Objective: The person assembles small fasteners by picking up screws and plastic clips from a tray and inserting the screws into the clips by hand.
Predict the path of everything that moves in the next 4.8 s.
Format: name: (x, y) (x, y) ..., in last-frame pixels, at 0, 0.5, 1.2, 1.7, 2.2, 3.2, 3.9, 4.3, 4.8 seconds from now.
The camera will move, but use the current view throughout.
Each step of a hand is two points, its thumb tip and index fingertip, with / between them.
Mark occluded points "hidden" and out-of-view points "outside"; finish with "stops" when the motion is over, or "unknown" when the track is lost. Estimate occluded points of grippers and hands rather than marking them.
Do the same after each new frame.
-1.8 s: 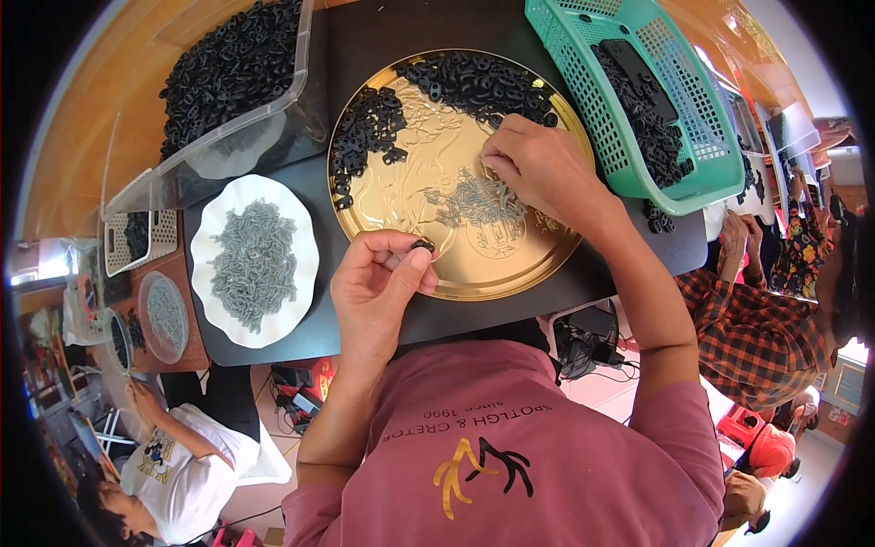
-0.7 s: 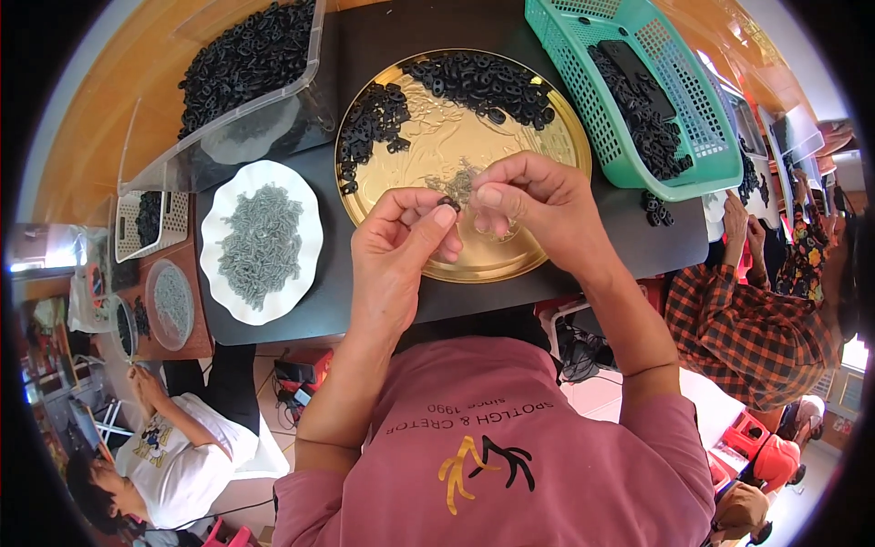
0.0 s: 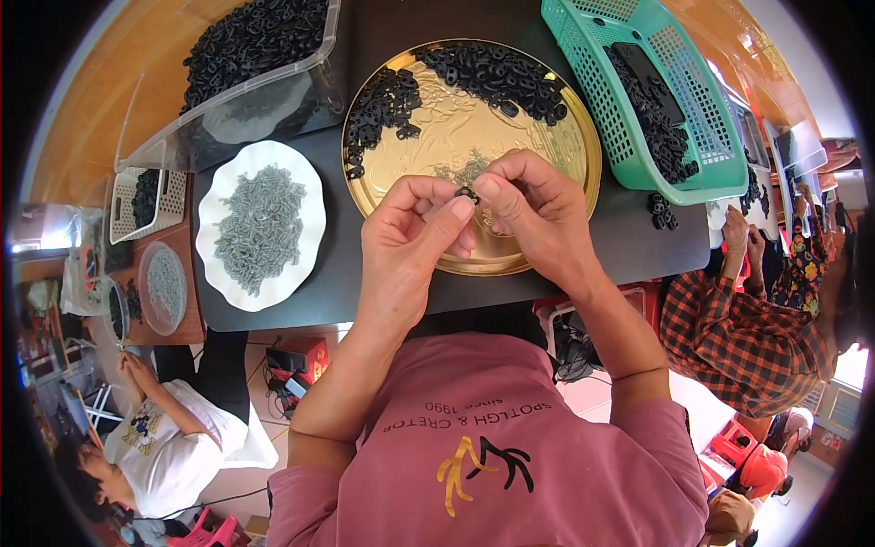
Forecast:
small black plastic clip: (466, 194) (466, 192) (470, 182) (473, 199) (476, 207) (478, 195) (473, 190) (466, 184) (444, 186)
small metal screw: (473, 190) (472, 188) (490, 172) (481, 197) (484, 196) (490, 193) hidden hidden hidden
left hand: (461, 205)/(457, 193) (464, 203)/(458, 192) (464, 189)/(463, 179) (465, 204)/(467, 198) (470, 212)/(470, 209) (467, 200)/(469, 194) (471, 200)/(470, 194) (458, 190)/(457, 184) (438, 195)/(441, 189)
right hand: (483, 187)/(481, 190) (477, 186)/(482, 189) (503, 163)/(497, 174) (496, 199)/(498, 191) (488, 216)/(497, 201) (503, 195)/(506, 184) (485, 198)/(493, 187) (521, 118)/(521, 113) (505, 120)/(507, 127)

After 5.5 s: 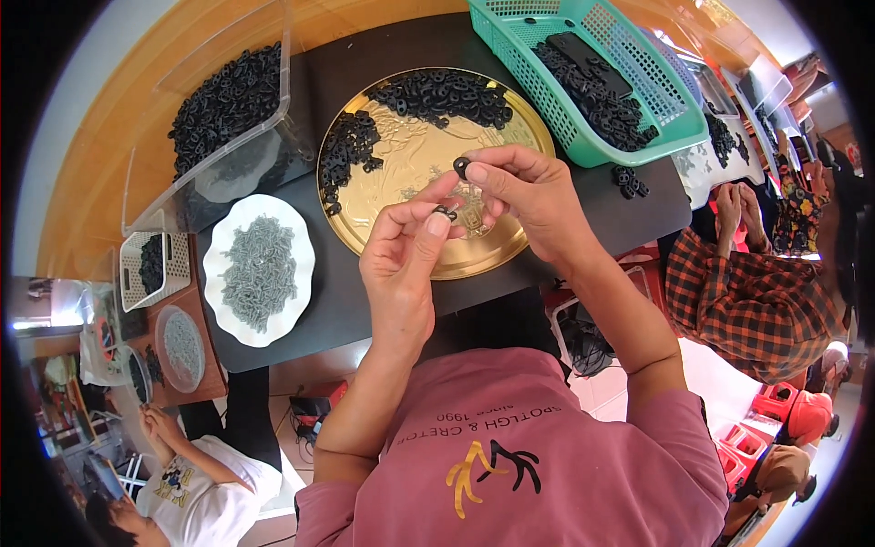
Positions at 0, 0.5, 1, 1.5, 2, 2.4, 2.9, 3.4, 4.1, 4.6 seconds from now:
small black plastic clip: (446, 212) (456, 202) (446, 203) (441, 204) (435, 212) (433, 215) (439, 241) (438, 246) hidden hidden
black plastic ring piece: (462, 167) (480, 174) (460, 186) (444, 190) (437, 201) (433, 204) (436, 233) (434, 240) hidden hidden
left hand: (437, 220)/(438, 207) (446, 209)/(447, 201) (439, 211)/(438, 202) (435, 213)/(433, 206) (431, 221)/(432, 216) (426, 223)/(428, 215) (457, 252)/(440, 220) (457, 251)/(436, 230) (444, 248)/(428, 216) (417, 240)/(412, 228)
right hand: (476, 175)/(463, 171) (492, 184)/(480, 161) (475, 192)/(468, 176) (461, 198)/(455, 184) (453, 209)/(449, 198) (453, 209)/(447, 200) (453, 219)/(455, 218) (445, 222)/(451, 247) (553, 120)/(546, 116) (474, 143)/(470, 137)

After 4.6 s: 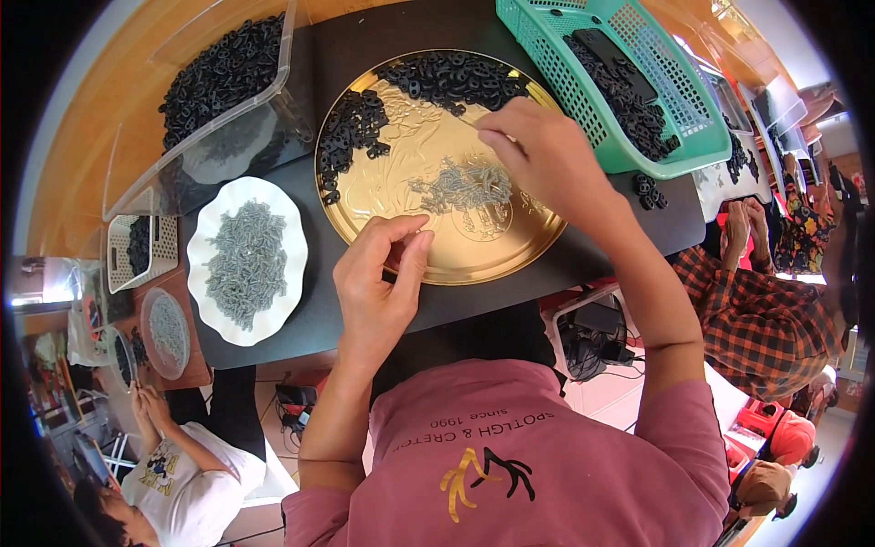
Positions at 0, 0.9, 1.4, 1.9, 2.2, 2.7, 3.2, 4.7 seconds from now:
small black plastic clip: hidden hidden (449, 187) (456, 264) (464, 271) (460, 273) (420, 245) (411, 237)
left hand: (426, 239)/(421, 224) (427, 237)/(424, 226) (426, 227)/(424, 210) (450, 274)/(448, 264) (458, 281)/(449, 267) (455, 287)/(455, 265) (412, 253)/(421, 229) (406, 246)/(410, 228)
right hand: (497, 135)/(492, 128) (467, 129)/(473, 120) (460, 184)/(457, 178) (471, 266)/(461, 265) (480, 279)/(473, 276) (474, 279)/(481, 261) (523, 168)/(525, 162) (510, 152)/(513, 146)

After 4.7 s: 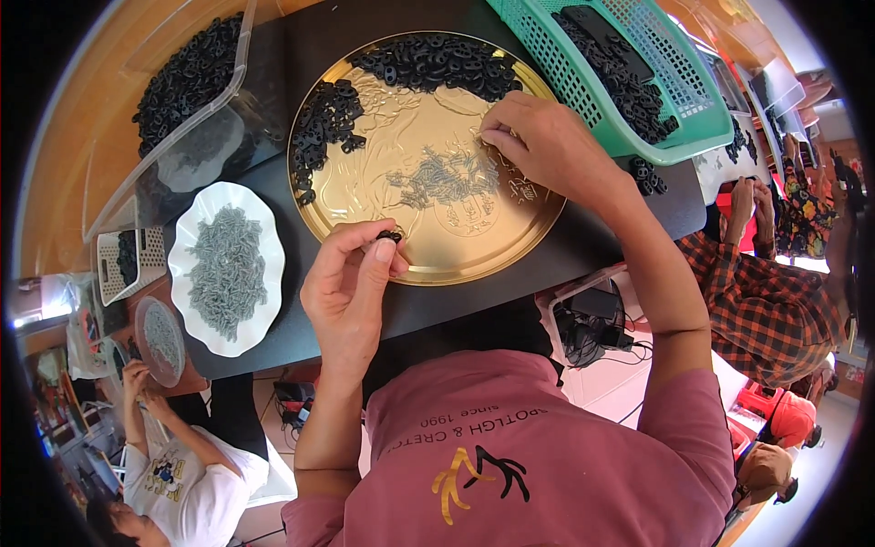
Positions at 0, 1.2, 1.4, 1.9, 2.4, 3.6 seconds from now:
small black plastic clip: (390, 237) (413, 210) (414, 209) (420, 215) (418, 216) (420, 209)
small metal screw: hidden (440, 184) (425, 197) (422, 207) (422, 212) hidden
left hand: (384, 246)/(388, 226) (408, 220)/(407, 199) (410, 220)/(410, 204) (416, 226)/(413, 211) (415, 228)/(414, 216) (414, 220)/(413, 204)
right hand: (495, 137)/(498, 131) (455, 180)/(438, 177) (439, 194)/(430, 191) (435, 204)/(429, 201) (428, 211)/(436, 200) (440, 206)/(442, 197)

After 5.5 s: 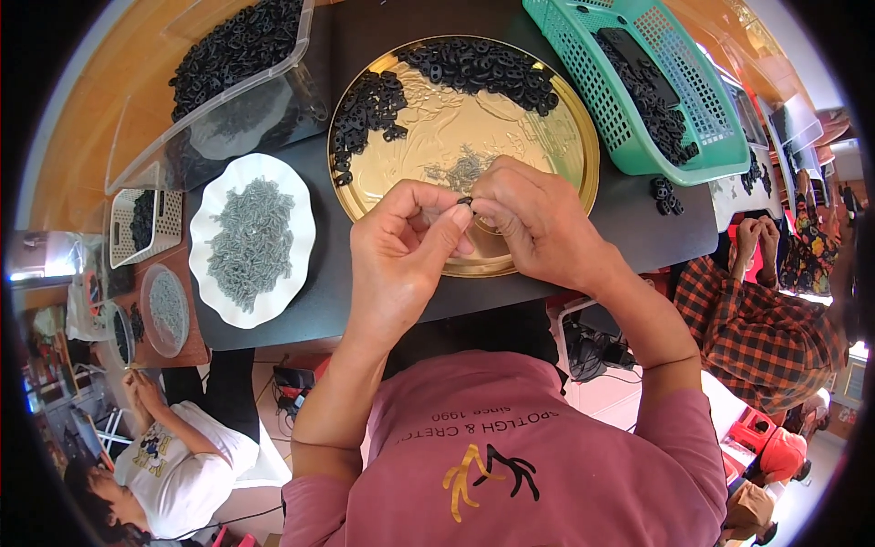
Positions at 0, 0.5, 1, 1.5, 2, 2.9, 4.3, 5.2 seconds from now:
small black plastic clip: (465, 202) (468, 189) (470, 195) (454, 185) (437, 188) hidden (446, 202) (449, 196)
black plastic ring piece: hidden hidden hidden hidden hidden hidden (462, 144) (473, 164)
left hand: (465, 211)/(463, 206) (459, 195)/(460, 187) (467, 204)/(465, 197) (448, 194)/(448, 186) (428, 194)/(429, 185) unknown
right hand: (484, 222)/(485, 208) (497, 178)/(496, 183) (485, 202)/(489, 193) (493, 155)/(488, 145) (499, 109)/(485, 96) (475, 89)/(470, 83) (477, 155)/(459, 131) (480, 180)/(478, 161)

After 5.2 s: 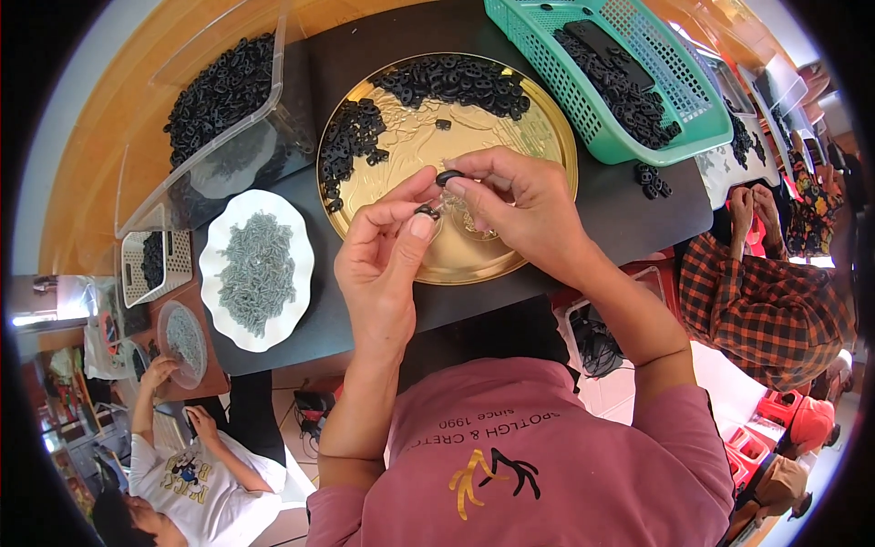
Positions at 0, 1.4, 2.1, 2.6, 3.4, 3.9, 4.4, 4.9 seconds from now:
small black plastic clip: (427, 212) (436, 196) (434, 197) (451, 228) (443, 235) (465, 208) hidden hidden
black plastic ring piece: (450, 178) (449, 181) (438, 187) (447, 217) (440, 229) (462, 202) hidden hidden
left hand: (425, 223)/(420, 209) (428, 205)/(429, 197) (429, 206)/(432, 200) (460, 238)/(443, 204) (463, 243)/(446, 215) (469, 242)/(452, 205) (432, 231)/(427, 211) (426, 229)/(423, 213)
right hand: (458, 192)/(455, 175) (466, 187)/(461, 173) (457, 195)/(449, 177) (468, 207)/(460, 181) (458, 217)/(462, 237) (487, 197)/(486, 211) (555, 85)/(553, 70) (451, 122)/(454, 118)

